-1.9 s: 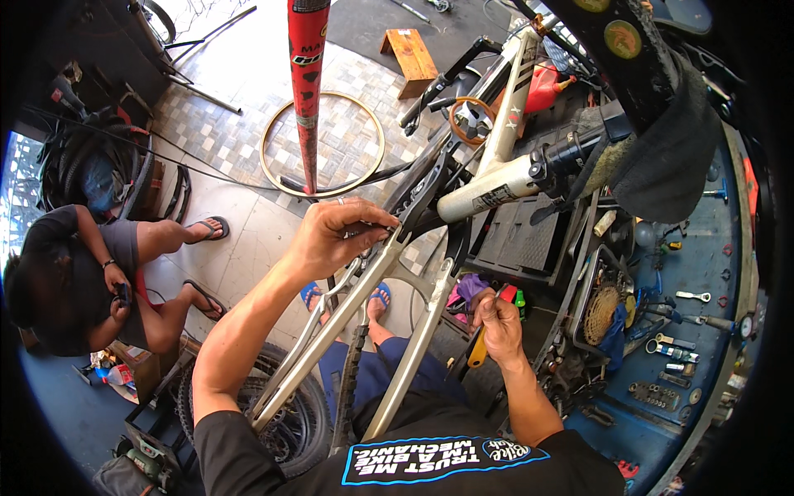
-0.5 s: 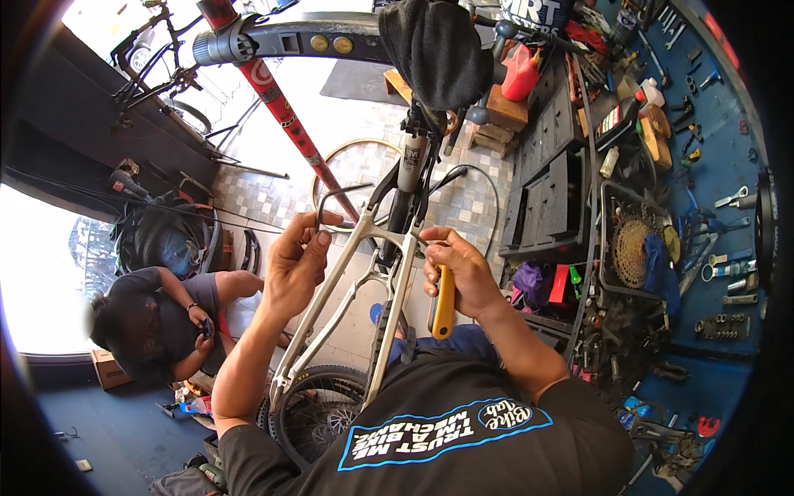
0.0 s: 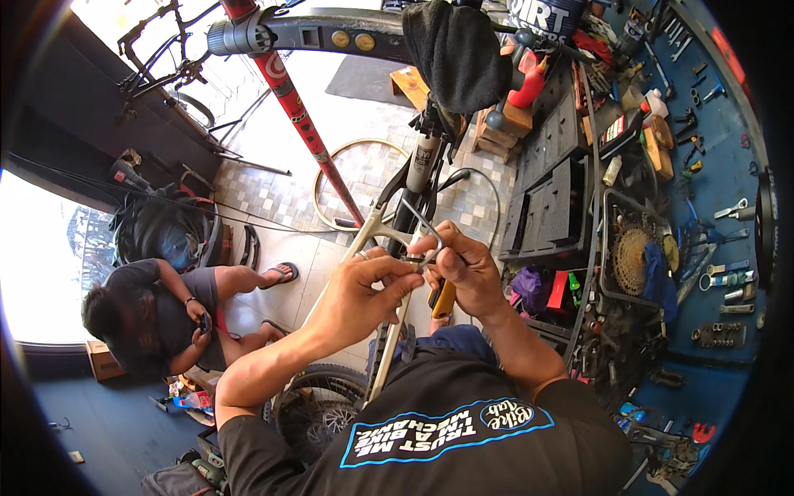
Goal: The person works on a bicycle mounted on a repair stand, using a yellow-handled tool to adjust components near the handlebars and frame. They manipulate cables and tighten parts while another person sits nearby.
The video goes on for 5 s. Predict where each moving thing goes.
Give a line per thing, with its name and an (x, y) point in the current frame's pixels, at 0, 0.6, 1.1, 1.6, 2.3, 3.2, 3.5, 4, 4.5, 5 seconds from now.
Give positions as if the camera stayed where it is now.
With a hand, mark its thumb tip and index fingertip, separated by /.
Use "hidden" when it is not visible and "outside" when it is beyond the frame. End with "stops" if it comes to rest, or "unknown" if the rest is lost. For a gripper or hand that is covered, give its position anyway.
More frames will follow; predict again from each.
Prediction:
yellow folding hex key set: (443, 298) (391, 264) (302, 228) (322, 231) (332, 227) (329, 221) stops
long L-shaped hex key: (423, 222) (377, 268) (445, 216) (456, 180) (451, 215) (431, 209) (433, 210) (446, 219) stops
left hand: (414, 281)/(414, 277) (409, 249)/(408, 206) (317, 204)/(320, 184) (332, 193)/(337, 200) (353, 194)/(351, 200) (363, 196)/(350, 198) (364, 196)/(356, 194) (367, 196)/(356, 199) stops
right hand: (442, 247)/(421, 254) (473, 205)/(437, 220) (454, 211)/(456, 228) (481, 192)/(472, 209) (529, 184)/(506, 214) (511, 185)/(487, 216) (509, 192)/(485, 215) (488, 225)/(483, 217) (489, 216)/(483, 221) (489, 237)/(481, 233)

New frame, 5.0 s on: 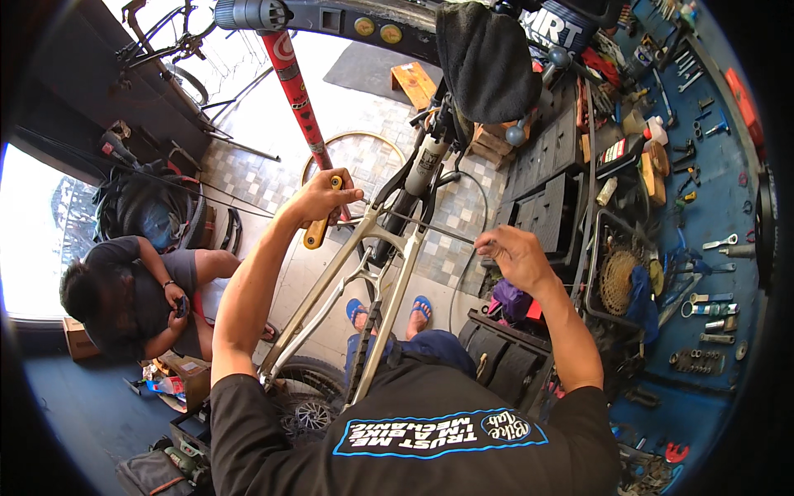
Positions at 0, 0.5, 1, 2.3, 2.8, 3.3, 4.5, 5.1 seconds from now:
right hand: (484, 247)/(476, 242) (490, 262)/(478, 257) (482, 235)/(475, 234) (482, 241)/(469, 243) (477, 262)/(458, 247) (475, 247)/(476, 225) (481, 242)/(478, 220) (480, 252)/(475, 234)

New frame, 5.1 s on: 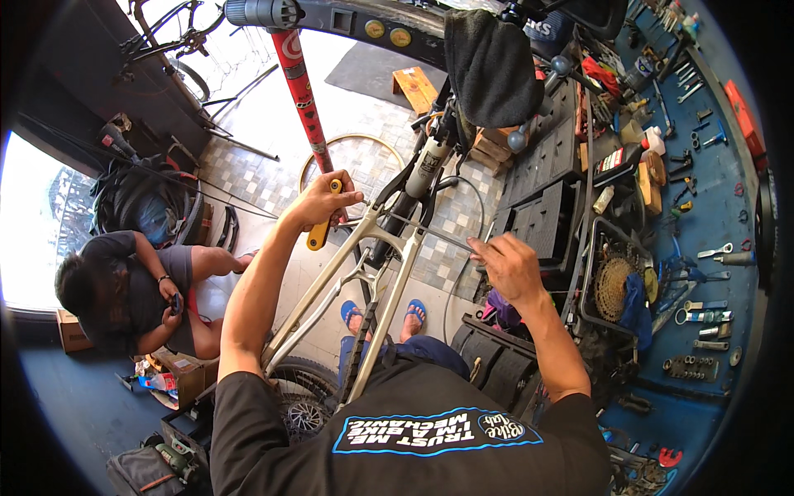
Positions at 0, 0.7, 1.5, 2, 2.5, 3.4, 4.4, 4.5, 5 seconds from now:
long L-shaped hex key: (440, 236) (439, 236) (428, 232) stops
left hand: (365, 195)/(350, 196) (365, 194)/(351, 195) (364, 196)/(350, 199) (368, 191)/(352, 197) (368, 197)/(351, 197) (372, 213)/(373, 202) stops
right hand: (479, 256)/(474, 239) (463, 249)/(455, 246) (441, 235)/(431, 240) (437, 239)/(438, 229) (439, 234)/(436, 236) (444, 234)/(448, 231) (449, 247)/(452, 238) (448, 250)/(448, 239) (451, 241)/(449, 235)

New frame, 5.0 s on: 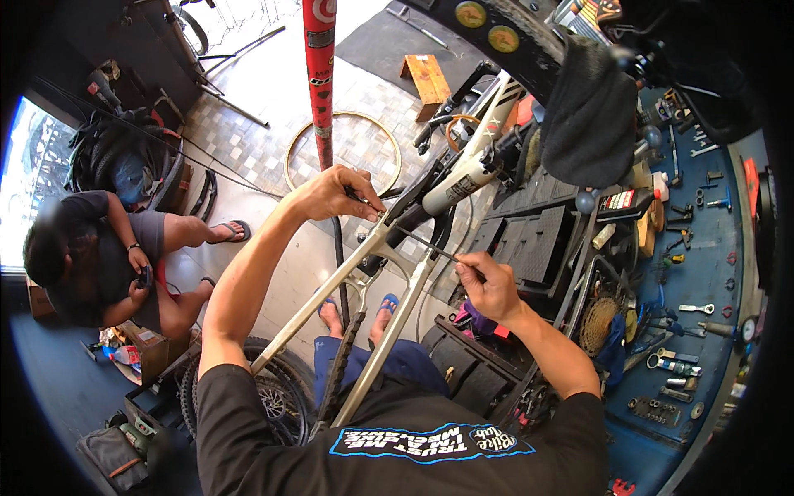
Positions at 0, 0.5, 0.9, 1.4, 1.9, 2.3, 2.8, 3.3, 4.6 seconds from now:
yellow folding hex key set: (324, 221) (317, 231) (309, 233) (312, 228) (315, 224) (318, 221) stops
long L-shaped hex key: (435, 249) (436, 251) (437, 249) (465, 269) (478, 275) (483, 276) (478, 273) (473, 278) (477, 282)
left hand: (376, 221)/(382, 209) (378, 224)/(381, 215) (379, 224)/(380, 215) (386, 230)/(388, 224) (385, 230)/(385, 225) (386, 229)/(381, 222) stops
right hand: (459, 266)/(459, 259) (456, 269)/(453, 266) (465, 266)/(458, 249) (477, 276)/(469, 263) (487, 276)/(479, 289) (484, 283)/(480, 285) (479, 281)/(488, 268) (474, 288)/(483, 280) (483, 285)/(476, 291)

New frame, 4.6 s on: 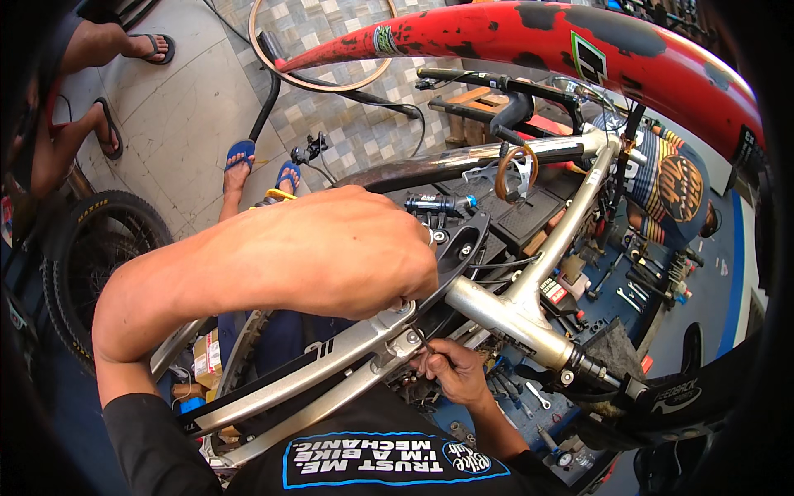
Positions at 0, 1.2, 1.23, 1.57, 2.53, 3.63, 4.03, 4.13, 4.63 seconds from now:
left hand: (390, 287)/(390, 280) (394, 296)/(388, 287) (394, 296)/(389, 287) (394, 289)/(395, 283) (391, 289)/(387, 279) (395, 288)/(388, 278) (390, 293)/(386, 278) (386, 298)/(389, 278) (391, 305)/(384, 276)
right hand: (431, 357)/(417, 349) (423, 367)/(433, 354) (422, 368)/(434, 355) (429, 357)/(434, 343) (424, 365)/(416, 360) (449, 362)/(436, 355) (432, 372)/(414, 369) (432, 371)/(415, 369) (444, 357)/(435, 348)

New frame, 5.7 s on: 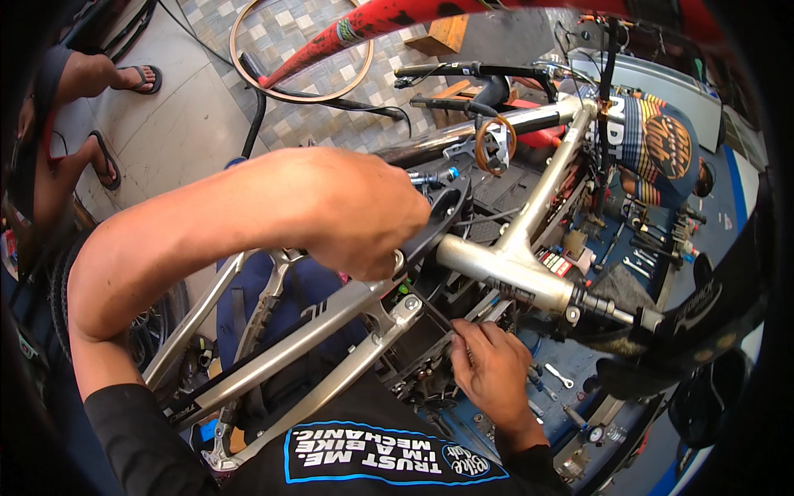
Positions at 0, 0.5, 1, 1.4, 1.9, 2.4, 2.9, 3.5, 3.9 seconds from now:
long L-shaped hex key: (440, 320) (413, 289) (410, 292) (395, 281) (391, 251) (397, 262) (403, 277) (390, 258) (396, 251)
left hand: (373, 257)/(348, 244) (364, 243)/(350, 222) (356, 213)/(332, 197) (354, 203)/(337, 192) (355, 196)/(331, 181) (355, 190)/(333, 179) (351, 192)/(325, 179) stops
right hand: (459, 339)/(459, 327) (440, 323)/(429, 315) (428, 317)/(415, 306) (401, 332)/(403, 304) (408, 297)/(410, 275) (412, 296)/(420, 283) (417, 303)/(412, 281) (404, 290)/(385, 271) (416, 293)/(407, 266)

